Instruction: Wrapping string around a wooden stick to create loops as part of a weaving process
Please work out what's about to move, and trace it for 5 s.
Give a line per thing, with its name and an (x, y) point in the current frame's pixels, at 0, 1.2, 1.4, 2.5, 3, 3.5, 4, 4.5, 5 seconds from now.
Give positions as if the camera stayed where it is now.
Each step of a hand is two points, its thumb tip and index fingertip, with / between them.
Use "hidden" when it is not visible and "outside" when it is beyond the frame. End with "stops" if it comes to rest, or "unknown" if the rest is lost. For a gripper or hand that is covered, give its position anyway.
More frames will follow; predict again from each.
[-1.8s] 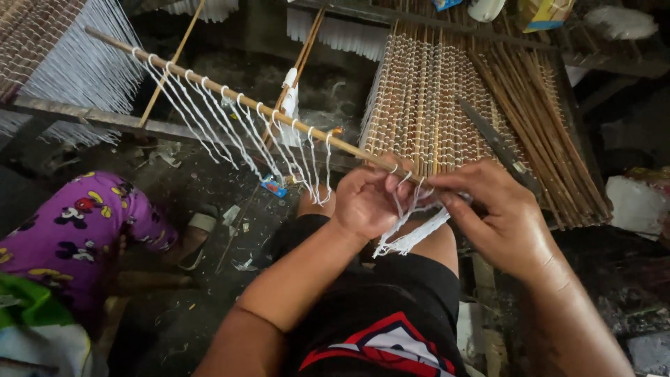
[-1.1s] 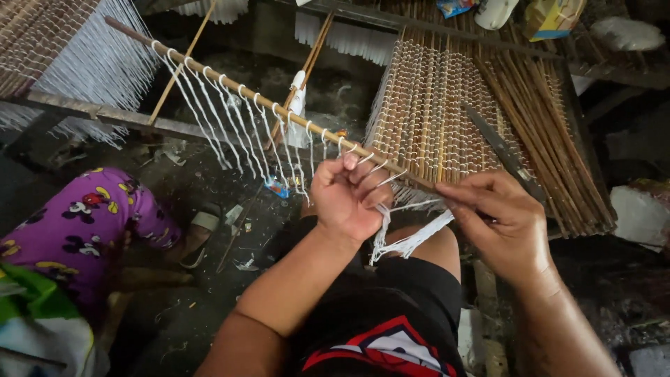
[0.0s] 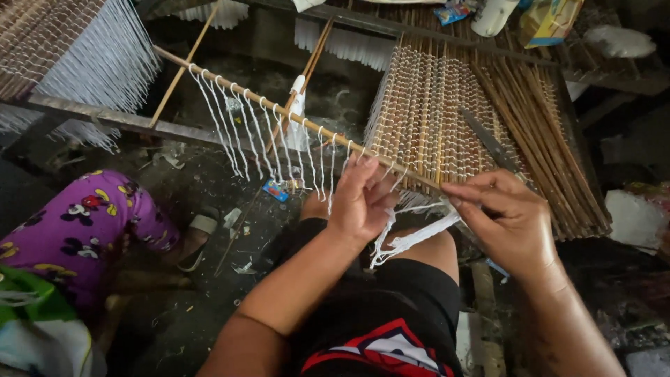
wooden stick with spaced string loops: (298, 119) (304, 145) (312, 154) (306, 134) (306, 150) (300, 152) (323, 152) (314, 149) (320, 147)
small bundle of white strings: (427, 232) (452, 253) (449, 246) (433, 238) (429, 245) (442, 235) (439, 239) (436, 243) (442, 248)
left hand: (376, 164)/(364, 175) (412, 198)/(423, 192) (394, 192)/(406, 193) (427, 204)/(434, 205) (438, 226)/(441, 224) (427, 209)/(433, 222) (445, 228)/(445, 204) (446, 215)/(439, 232) (438, 219)/(441, 221)
right hand: (453, 203)/(450, 184) (449, 215)/(447, 204) (462, 223)/(462, 211) (483, 224)/(461, 212) (488, 222)/(466, 237) (491, 224)/(476, 248) (492, 226)/(465, 224) (499, 226)/(483, 243) (507, 228)/(490, 251)

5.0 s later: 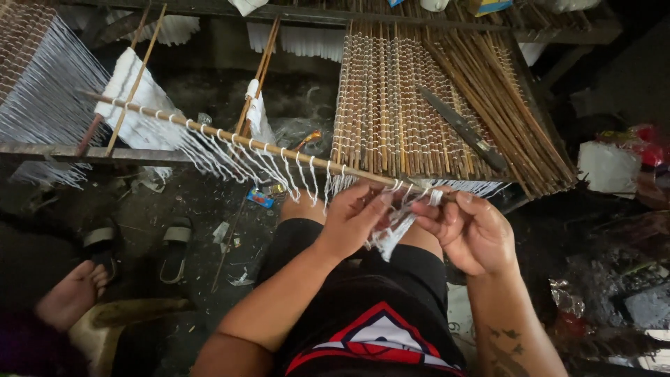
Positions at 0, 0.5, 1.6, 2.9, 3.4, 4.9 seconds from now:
wooden stick with spaced string loops: (267, 148) (253, 139) (234, 124) (242, 126) (305, 89) (397, 131)
small bundle of white strings: (403, 227) (405, 220) (404, 221) (412, 214) (470, 199) (563, 257)
left hand: (392, 199)/(398, 201) (373, 182)/(380, 195) (343, 179)/(348, 189) (360, 175)/(361, 201) (357, 215)/(353, 234) (349, 235)/(350, 237)
right hand: (464, 197)/(449, 223) (458, 199)/(434, 203) (457, 202)/(435, 209) (469, 196)/(448, 209) (552, 184)/(520, 197) (663, 269)/(625, 273)

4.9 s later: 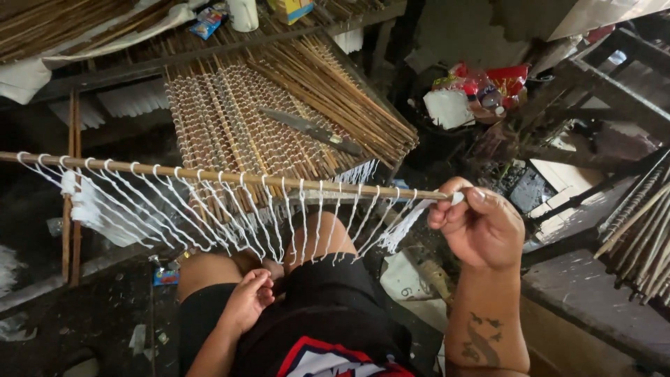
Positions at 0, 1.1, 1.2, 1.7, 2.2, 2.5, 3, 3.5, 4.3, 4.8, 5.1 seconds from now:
wooden stick with spaced string loops: (220, 176) (253, 199) (257, 199) (293, 207) (307, 216) (278, 231) (260, 244) (246, 252) (234, 257) (230, 256) (225, 259)
small bundle of white strings: (410, 220) (403, 218) (401, 221) (401, 221) (408, 218) (407, 220) (394, 225) (379, 231) (376, 234) (370, 235) (366, 238)
left hand: (266, 273)/(268, 273) (90, 295)/(89, 296) (41, 308)/(37, 311) outside (1, 332)/outside outside outside outside outside (7, 352)/outside (12, 348)/outside
right hand: (474, 195)/(451, 212) (479, 190)/(459, 212) (480, 188)/(465, 214) (470, 186)/(468, 209) (457, 192)/(458, 205) (457, 194)/(459, 206) (451, 188)/(455, 192) (445, 192)/(440, 213) (441, 191)/(432, 220) (435, 192)/(423, 214) (434, 198)/(421, 221)

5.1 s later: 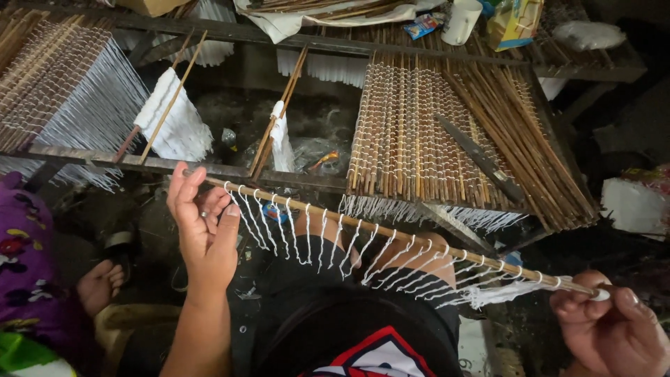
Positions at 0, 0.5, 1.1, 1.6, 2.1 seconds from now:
right hand: (626, 299)/(596, 314) (622, 299)/(590, 317) (619, 301)/(584, 315) stops

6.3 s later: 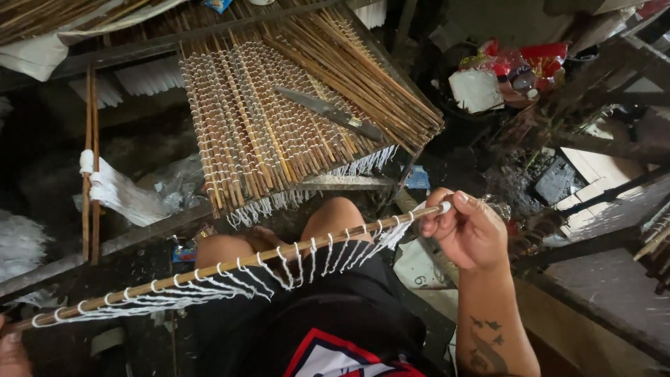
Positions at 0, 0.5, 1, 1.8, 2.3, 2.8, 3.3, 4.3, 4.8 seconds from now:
wooden stick with spaced string loops: (236, 264) (226, 251) (218, 229) (172, 117) (36, 48) (35, 63) (112, 119) (176, 129) (186, 127)
small bundle of white strings: (398, 232) (405, 217) (390, 197) (378, 205) (361, 238) stops
right hand: (459, 197)/(446, 230) (452, 178)/(447, 187) (419, 160)/(448, 140) (381, 206)/(377, 191) (328, 244)/(325, 241) stops

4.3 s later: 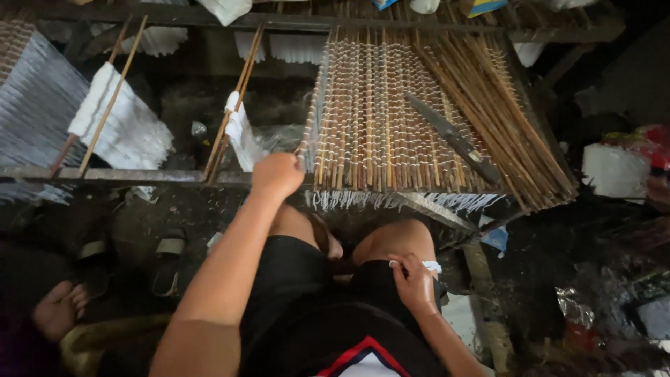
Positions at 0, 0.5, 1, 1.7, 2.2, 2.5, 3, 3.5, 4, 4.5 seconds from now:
wooden stick with thick white string bunch: (232, 103) (232, 103) (231, 105) (158, 76) (280, 225) (333, 250) (339, 244) (340, 244) (337, 238) (383, 229)
small bundle of white strings: (430, 267) (428, 268) (430, 268) (433, 267) (471, 245) (483, 250) (476, 248) (476, 253) (470, 250) (406, 258)
left hand: (295, 169)/(292, 184) (310, 169)/(304, 186) (220, 159)/(220, 140) (140, 143)/(150, 127) (206, 234)/(182, 245) (239, 253)/(217, 253) (247, 251)/(226, 247) (251, 249)/(229, 245) (237, 242)/(202, 254) (286, 230)/(285, 220)
right hand: (394, 261)/(390, 255) (393, 263)/(389, 256) (393, 262)/(389, 255) (402, 258)/(397, 250) (497, 232)/(500, 224) (513, 236)/(524, 228) (519, 241)/(515, 232) (519, 243)/(512, 236) (508, 231)/(505, 221) (425, 236)/(418, 226)

